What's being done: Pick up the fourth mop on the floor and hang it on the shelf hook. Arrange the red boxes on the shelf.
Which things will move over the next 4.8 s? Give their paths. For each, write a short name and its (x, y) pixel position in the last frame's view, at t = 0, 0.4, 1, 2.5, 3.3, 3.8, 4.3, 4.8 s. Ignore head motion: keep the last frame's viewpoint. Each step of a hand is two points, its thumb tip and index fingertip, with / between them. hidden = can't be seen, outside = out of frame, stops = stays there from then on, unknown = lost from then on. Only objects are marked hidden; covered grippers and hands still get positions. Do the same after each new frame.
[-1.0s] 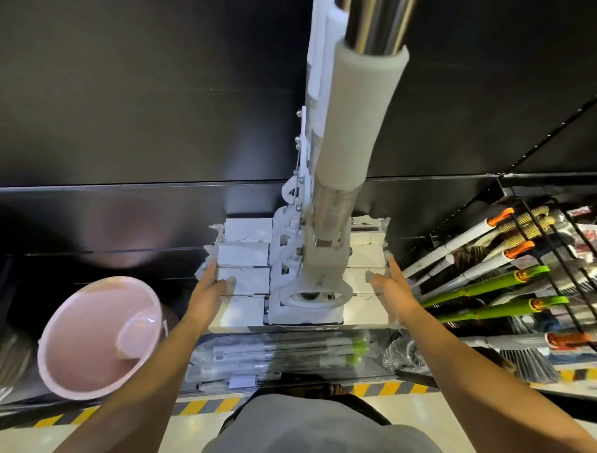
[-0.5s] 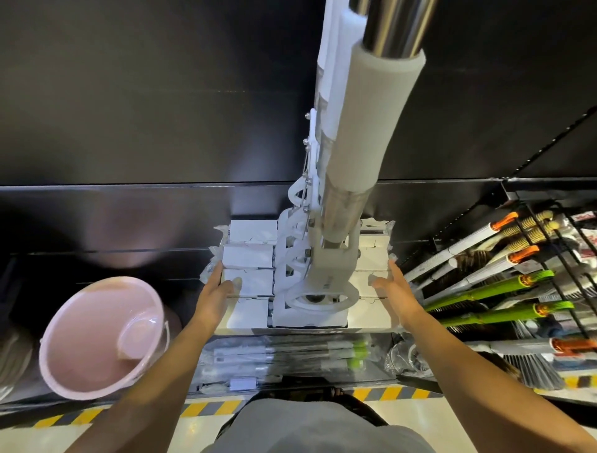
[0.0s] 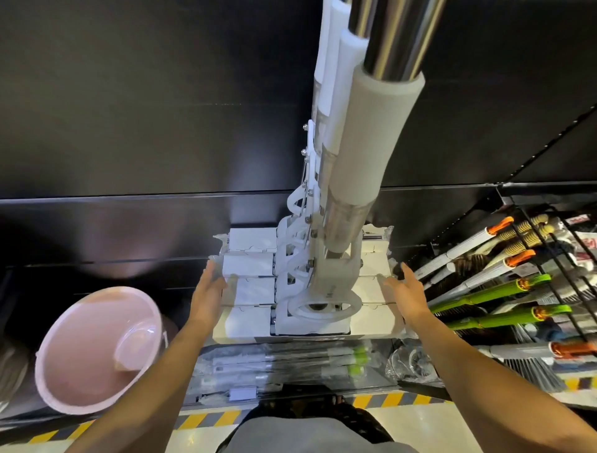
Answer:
white sponge mop: (331, 278) (331, 278) (331, 278) (332, 283) (325, 348) stops
left hand: (224, 280)/(221, 259) (233, 262)/(224, 242) (237, 263)/(225, 242) (236, 293)/(226, 272) (243, 410)/(212, 379) outside outside unknown
right hand: (383, 274)/(401, 261) (367, 257)/(387, 240) (371, 259)/(384, 241) (370, 285)/(390, 277) (368, 412)/(400, 388) outside outside unknown

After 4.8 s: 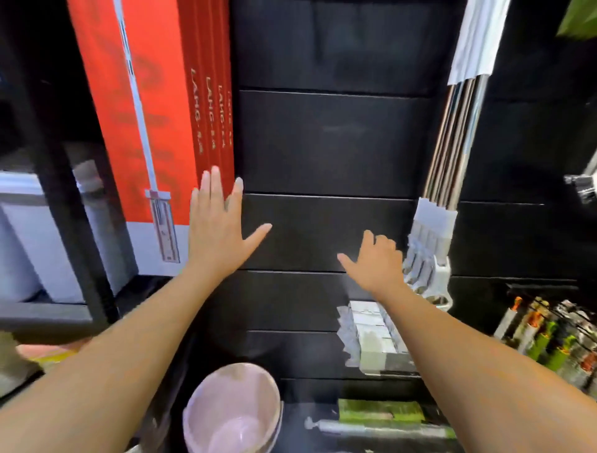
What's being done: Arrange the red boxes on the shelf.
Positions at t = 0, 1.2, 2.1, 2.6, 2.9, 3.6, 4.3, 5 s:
tall red mop box: (145, 121) (162, 97) (164, 102) (162, 102) stops
tall red mop box: (209, 112) (214, 97) (212, 102) stops
left hand: (266, 222)/(234, 180) (187, 140)/(141, 103) (191, 152)/(152, 115) (195, 154)/(148, 114) (196, 154)/(150, 115) (193, 158)/(146, 120) stops
right hand: (340, 252)/(370, 233) (219, 143)/(230, 148) (212, 150)/(226, 152) (209, 151)/(225, 154) (209, 151)/(223, 154) (212, 157)/(225, 159) (216, 158)/(228, 161) (222, 147)/(231, 159)

